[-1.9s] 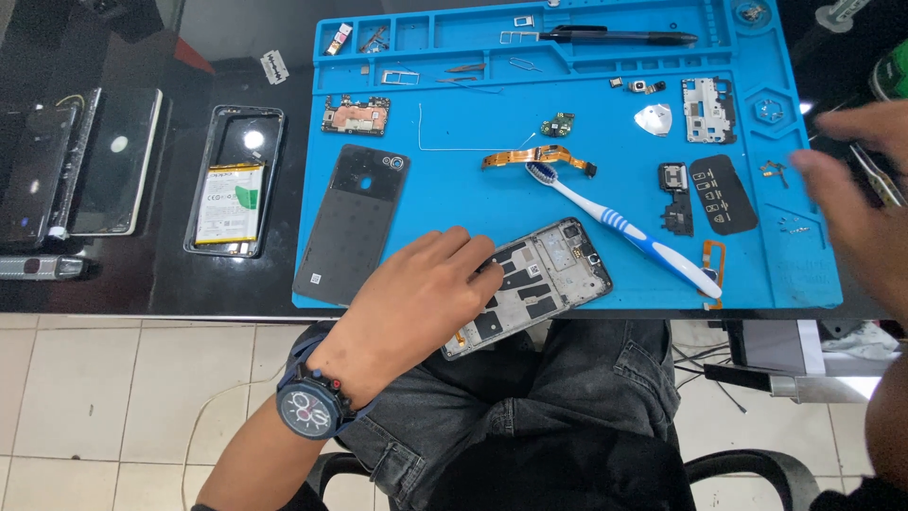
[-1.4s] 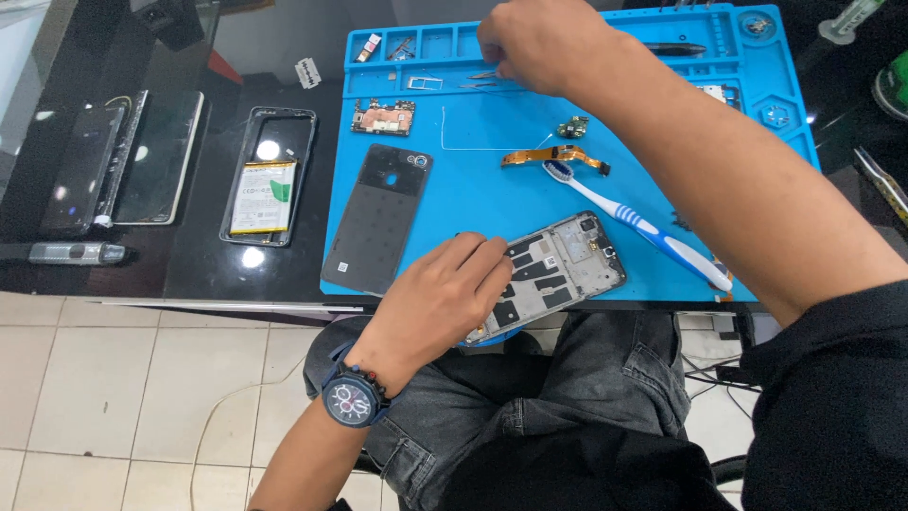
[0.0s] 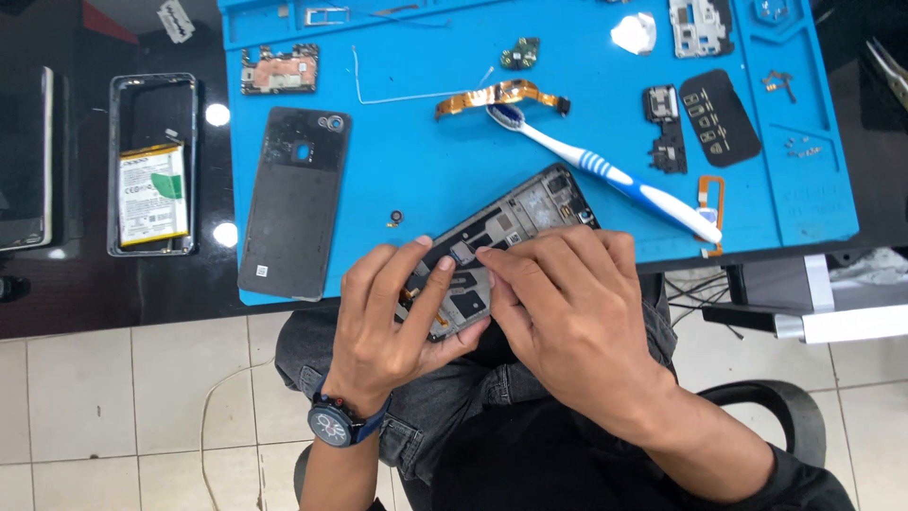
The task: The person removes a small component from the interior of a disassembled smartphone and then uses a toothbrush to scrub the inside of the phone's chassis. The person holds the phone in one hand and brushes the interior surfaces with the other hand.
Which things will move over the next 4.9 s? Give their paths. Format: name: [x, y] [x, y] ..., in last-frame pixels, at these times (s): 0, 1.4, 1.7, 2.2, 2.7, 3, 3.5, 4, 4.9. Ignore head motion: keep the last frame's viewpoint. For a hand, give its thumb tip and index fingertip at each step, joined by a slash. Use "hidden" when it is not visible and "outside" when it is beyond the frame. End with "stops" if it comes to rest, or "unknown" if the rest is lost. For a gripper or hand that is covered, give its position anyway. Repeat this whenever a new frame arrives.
right hand: [494, 268]/[484, 253] [485, 271]/[474, 260] [488, 269]/[479, 258] [490, 276]/[477, 258] [488, 289]/[469, 250] [485, 297]/[470, 253] [487, 291]/[472, 257] [503, 297]/[481, 256] [508, 292]/[510, 286]

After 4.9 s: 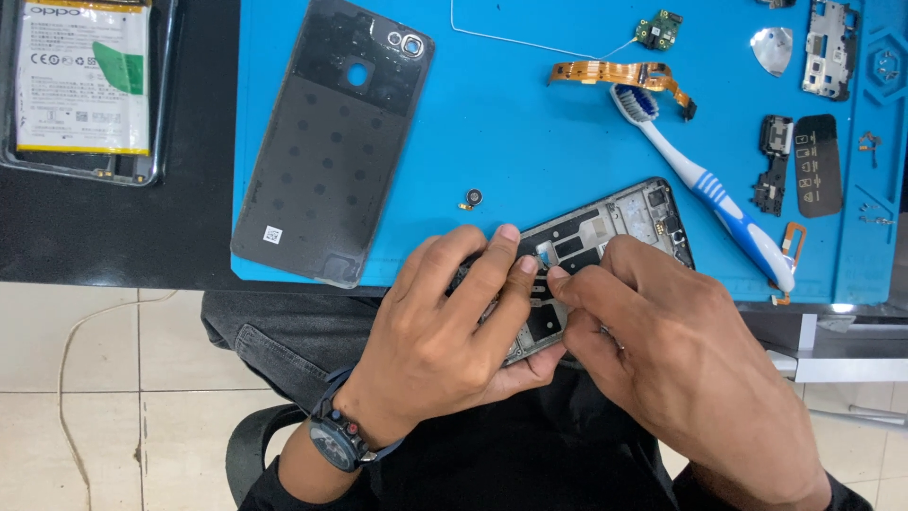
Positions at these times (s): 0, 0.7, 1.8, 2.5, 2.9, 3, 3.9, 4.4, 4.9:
small scalpel blade: hidden hidden [563, 217] [630, 157] [605, 263] [600, 286] hidden hidden hidden
left hand: [566, 337]/[525, 265] [567, 340]/[527, 265] [563, 343]/[526, 266] [562, 342]/[527, 265] [566, 340]/[527, 263] [580, 341]/[531, 268] [589, 351]/[536, 282] stops
right hand: [568, 309]/[571, 302] [583, 311]/[573, 285] [551, 263]/[562, 257] [600, 217]/[617, 205] [605, 305]/[593, 273] [601, 307]/[630, 263] [574, 305]/[571, 274] [572, 310]/[563, 267] [579, 324]/[558, 272]

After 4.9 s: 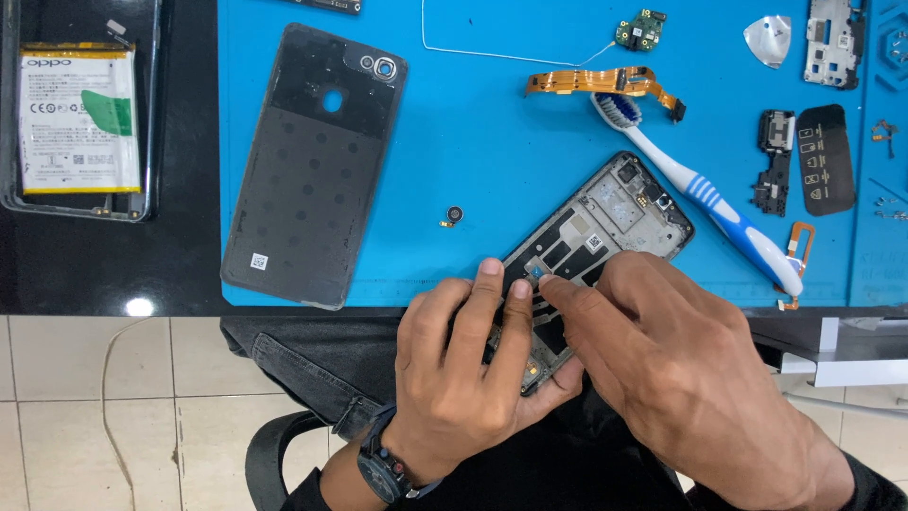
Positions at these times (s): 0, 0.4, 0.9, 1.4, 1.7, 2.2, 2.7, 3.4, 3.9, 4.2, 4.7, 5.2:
smartphone chassis: [579, 270] [580, 270] [578, 270] [575, 267] [578, 268] [574, 271] [571, 273] [561, 271] stops
small scalpel blade: hidden hidden hidden hidden hidden [705, 232] hidden hidden [535, 392] [428, 394] [418, 145] outside
small silver-blue phone component: [538, 270] [538, 270] [538, 270] [538, 270] [539, 278] [656, 278] hidden hidden hidden hidden hidden hidden
left hand: [585, 362]/[528, 293] [585, 359]/[527, 291] [583, 355]/[524, 288] [583, 352]/[522, 288] [582, 351]/[523, 287] [580, 351]/[525, 280] [575, 351]/[531, 290] [594, 492]/[563, 463] [516, 387]/[511, 384] [406, 395]/[394, 397] outside outside
right hand: [571, 335]/[546, 284] [579, 343]/[552, 288] [584, 337]/[558, 297] [585, 305]/[568, 248] [550, 303]/[538, 270] [667, 285]/[671, 271] [703, 402]/[701, 396] [613, 412]/[613, 406] [541, 398]/[542, 386] [551, 349]/[554, 351] [505, 311]/[512, 303] [514, 328]/[522, 323]

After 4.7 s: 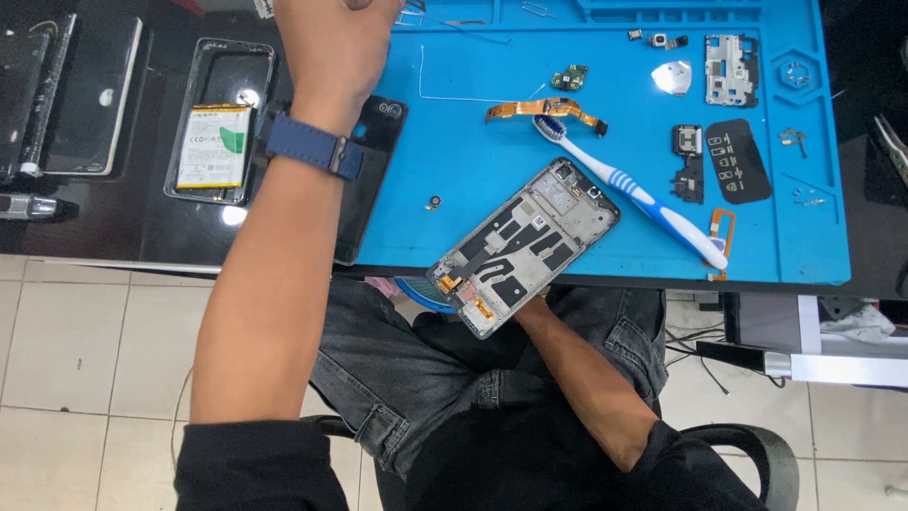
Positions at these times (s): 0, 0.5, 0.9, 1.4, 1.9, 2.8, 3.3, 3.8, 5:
smartphone chassis: [524, 247] [524, 247] [524, 247] [528, 250] [504, 285] [382, 337] [382, 337] [380, 336] [365, 376]
blue and white toothbrush: [631, 190] [631, 190] [631, 190] [656, 185] [689, 315] [474, 326] [465, 377] [472, 386] [446, 376]
small scalpel blade: [424, 161] [427, 6] [432, 8] [432, 8] hidden hidden hidden hidden hidden
left hand: outside/[368, 10] outside [496, 197]/[455, 147] [517, 326]/[458, 265] [498, 364]/[412, 286] [301, 364]/[313, 294] [301, 361]/[315, 293] [296, 369]/[310, 295] [368, 464]/[307, 378]
right hand: [509, 316]/[517, 312] [513, 326]/[523, 326] [595, 393]/[597, 384] [708, 233]/[721, 215] [658, 359]/[646, 335] [497, 343]/[487, 345] [494, 375]/[486, 379] [503, 378]/[500, 387] [468, 410]/[477, 432]

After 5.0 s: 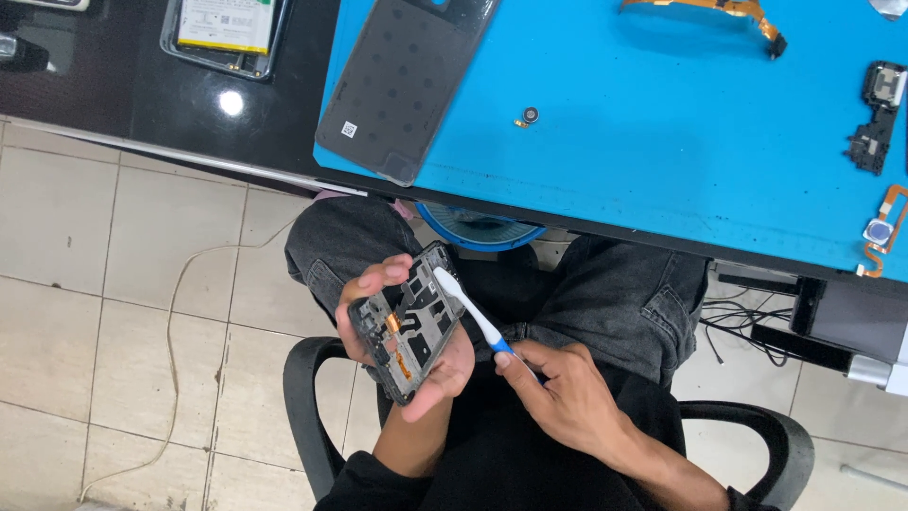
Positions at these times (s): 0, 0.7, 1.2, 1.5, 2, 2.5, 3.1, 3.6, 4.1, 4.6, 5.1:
smartphone chassis: [407, 321] [402, 318] [409, 316] [392, 307] [397, 303] [401, 288] [402, 277] [410, 281] [422, 283] [420, 281] [420, 276]
blue and white toothbrush: [482, 325] [492, 344] [508, 341] [505, 348] [519, 317] [501, 345] [517, 318] [507, 321] [492, 368] [510, 351] [523, 308]
left hand: [401, 416]/[341, 314] [406, 415]/[334, 320] [381, 415]/[335, 304] [308, 379]/[314, 262] [301, 355]/[336, 242] [298, 313]/[347, 222] [308, 296]/[374, 213] [317, 294]/[377, 214] [323, 288]/[388, 216] [324, 285]/[379, 215] [332, 284]/[386, 211]
right hand: [502, 364]/[505, 386] [510, 376]/[522, 402] [527, 367]/[534, 386] [536, 363]/[539, 371] [534, 361]/[540, 368] [523, 378]/[535, 388] [529, 368]/[532, 371] [518, 372]/[529, 378] [517, 378]/[531, 388] [535, 364]/[540, 370] [529, 354]/[532, 364]

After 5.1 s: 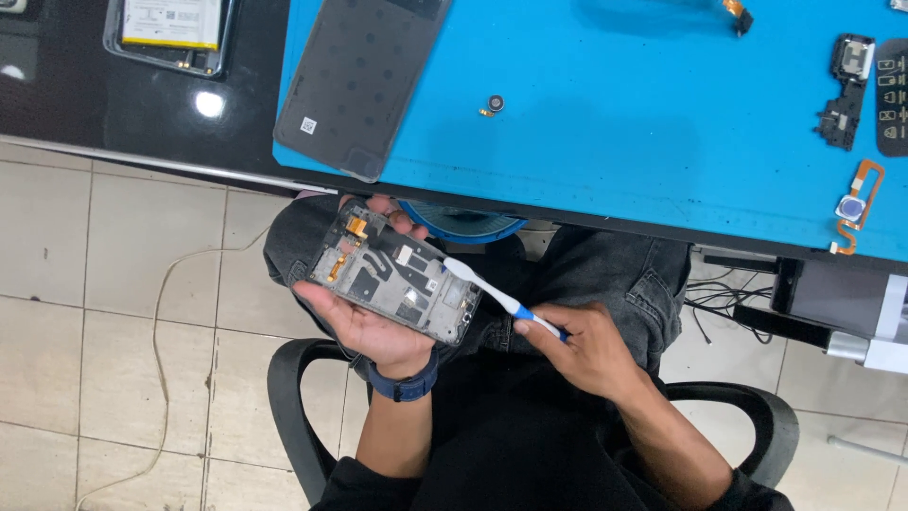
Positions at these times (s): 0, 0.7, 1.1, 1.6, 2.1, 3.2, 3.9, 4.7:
smartphone chassis: [396, 273] [420, 270] [458, 290] [458, 297] [456, 294] [428, 285] [417, 280] [437, 290]
blue and white toothbrush: [505, 299] [481, 322] [517, 274] [497, 309] [490, 311] [521, 316] [499, 285] [490, 323]
left hand: [304, 285]/[357, 207] [344, 238]/[419, 205] [419, 229]/[475, 215] [437, 240]/[475, 220] [436, 238]/[478, 227] [383, 236]/[418, 210] [368, 238]/[393, 211] [387, 245]/[423, 218]
right hand: [513, 346]/[516, 355] [507, 335]/[518, 357] [532, 297]/[539, 318] [523, 304]/[534, 319] [516, 299]/[520, 308] [543, 323]/[548, 337] [519, 293]/[525, 301] [517, 325]/[519, 338]

